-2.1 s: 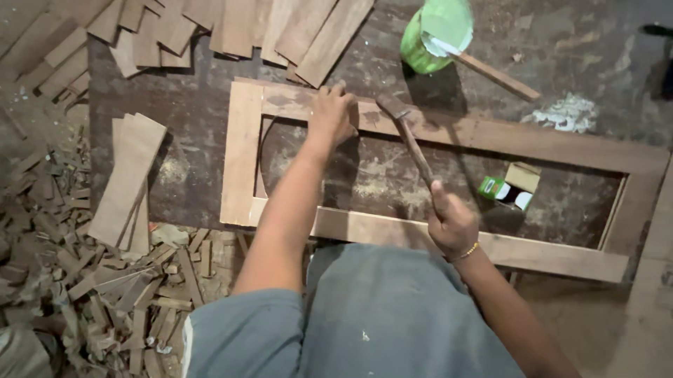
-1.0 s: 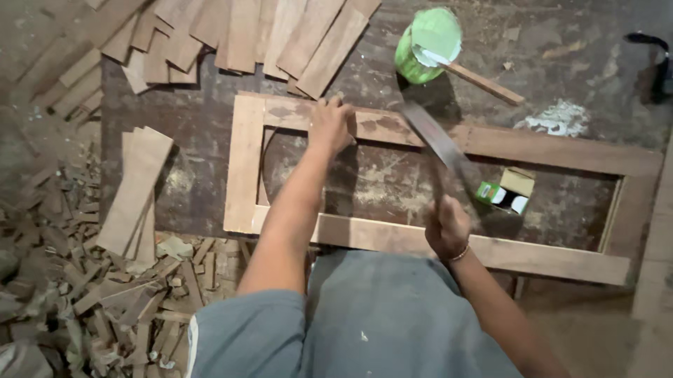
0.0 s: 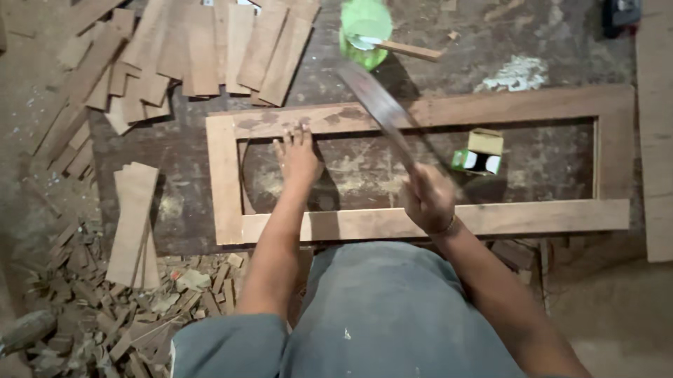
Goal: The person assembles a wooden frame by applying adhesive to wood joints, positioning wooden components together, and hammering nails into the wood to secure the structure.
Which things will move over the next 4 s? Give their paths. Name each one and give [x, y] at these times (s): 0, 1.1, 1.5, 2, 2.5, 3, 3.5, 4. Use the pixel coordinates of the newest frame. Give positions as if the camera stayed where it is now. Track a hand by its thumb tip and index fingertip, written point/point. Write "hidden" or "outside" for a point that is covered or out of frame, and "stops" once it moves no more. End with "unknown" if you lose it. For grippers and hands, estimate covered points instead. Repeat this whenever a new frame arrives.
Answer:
hammer with wooden handle: [395, 139] [411, 192] [417, 200] [452, 213] [437, 168] [431, 162] [455, 171] [456, 206]
left hand: [313, 155]/[303, 126] [495, 169]/[495, 161] [483, 164]/[480, 163] [388, 137]/[389, 130] [403, 136]/[404, 133] [400, 134]/[403, 131] [384, 138]/[388, 118] [379, 140]/[386, 118]
right hand: [408, 181]/[416, 168] [435, 237]/[440, 216] [431, 234]/[437, 219] [452, 247]/[462, 231] [448, 215]/[451, 189] [446, 210]/[448, 185] [449, 208]/[460, 189] [455, 220]/[461, 210]

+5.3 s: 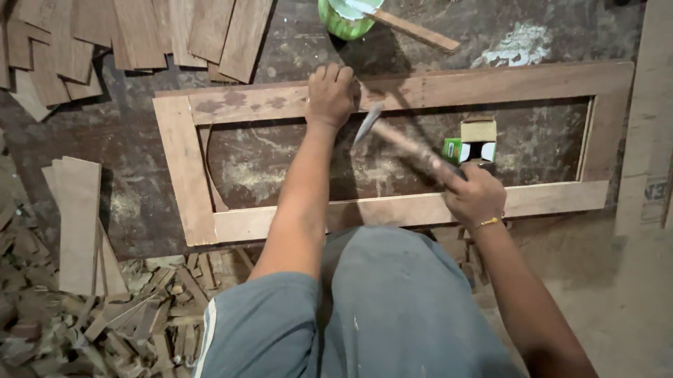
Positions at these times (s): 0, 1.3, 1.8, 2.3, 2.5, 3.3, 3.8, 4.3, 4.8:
hammer with wooden handle: [408, 145] [412, 131] [424, 151] [532, 143] [533, 124] [514, 127] [514, 128] [522, 107] [513, 86]
small green cardboard nail box: [473, 145] [473, 145] [473, 145] [453, 153] [438, 147] [354, 135] stops
left hand: [351, 83]/[350, 76] [351, 83]/[349, 71] [350, 82]/[347, 75] [441, 164]/[441, 158] [433, 155]/[430, 152] [362, 141]/[359, 140] [410, 121]/[405, 124] [467, 66]/[466, 62] [464, 64]/[463, 61]
right hand: [446, 184]/[432, 165] [424, 176]/[431, 172] [431, 198]/[441, 199] [521, 185]/[527, 183] [531, 169]/[532, 168] [523, 165]/[523, 162] [521, 168]/[522, 169] [534, 154]/[544, 124] [533, 135]/[538, 106]

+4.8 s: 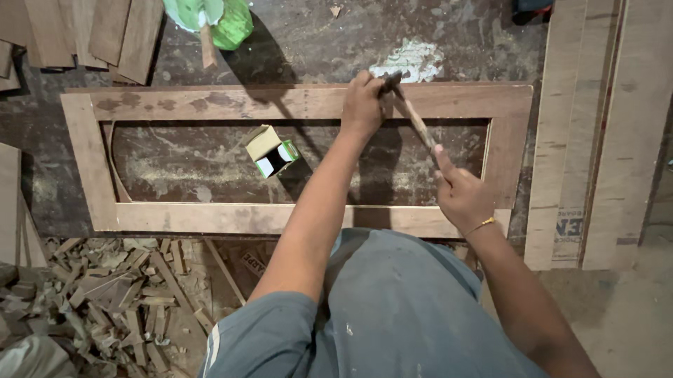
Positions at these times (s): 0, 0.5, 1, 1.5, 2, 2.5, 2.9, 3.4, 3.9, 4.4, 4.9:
hammer with wooden handle: [417, 124] [437, 125] [420, 136] [445, 125] [447, 153] [488, 160] [487, 148] [493, 144] [496, 150] [513, 169] [472, 157]
left hand: [386, 93]/[385, 90] [377, 93]/[379, 84] [359, 84]/[362, 78] [363, 79]/[361, 78] [368, 86]/[365, 81] [457, 104]/[462, 101] [458, 102]/[458, 101] [439, 136]/[443, 98] [441, 137]/[446, 93] stops
right hand: [439, 176]/[438, 149] [445, 173]/[446, 149] [442, 179]/[440, 158] [449, 176]/[457, 163] [452, 197]/[470, 174] [484, 209]/[501, 185] [486, 198]/[497, 170] [494, 202]/[506, 171] [493, 204]/[508, 179] [484, 207]/[508, 190] [475, 199]/[493, 178]

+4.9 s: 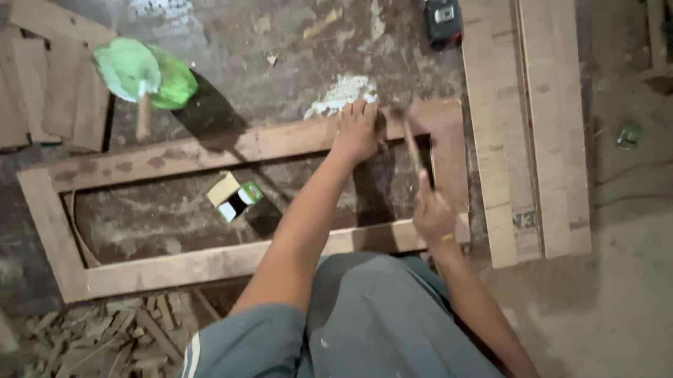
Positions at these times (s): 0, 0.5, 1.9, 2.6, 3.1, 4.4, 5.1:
hammer with wooden handle: [413, 153] [416, 154] [475, 184] [490, 151] [486, 128] [480, 133] [474, 134]
left hand: [384, 142]/[376, 101] [383, 139]/[376, 102] [292, 213]/[288, 208] [420, 116]/[421, 108] [434, 99]/[439, 95] [274, 192]/[260, 195] [295, 187]/[288, 185]
right hand: [427, 191]/[434, 168] [422, 197]/[424, 178] [459, 213]/[471, 200] [498, 193]/[510, 163] [499, 169]/[501, 141] [499, 166]/[500, 141] [493, 175]/[497, 153]

